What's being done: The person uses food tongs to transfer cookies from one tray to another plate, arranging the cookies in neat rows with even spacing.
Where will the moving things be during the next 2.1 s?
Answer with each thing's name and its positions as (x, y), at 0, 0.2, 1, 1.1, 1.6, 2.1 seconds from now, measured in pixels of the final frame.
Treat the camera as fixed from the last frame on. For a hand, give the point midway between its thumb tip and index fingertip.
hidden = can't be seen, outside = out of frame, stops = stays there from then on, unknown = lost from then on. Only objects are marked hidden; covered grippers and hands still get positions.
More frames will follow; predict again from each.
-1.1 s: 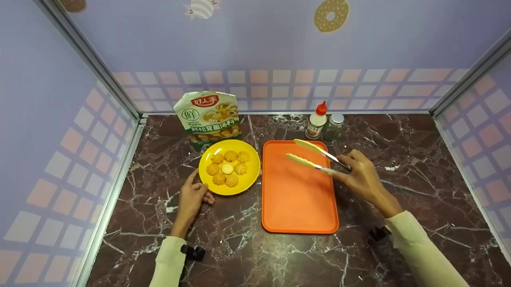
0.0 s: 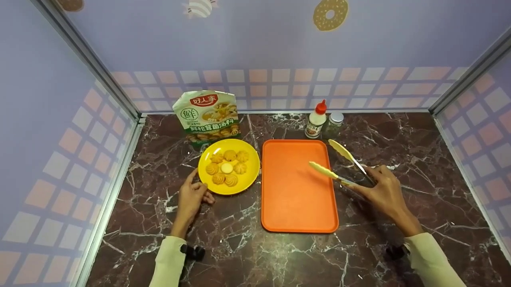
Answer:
metal food tongs with yellow tips: (344, 169) (347, 171) (360, 169) (361, 168) (363, 167) (365, 165)
right hand: (353, 175) (356, 176) (366, 177) stops

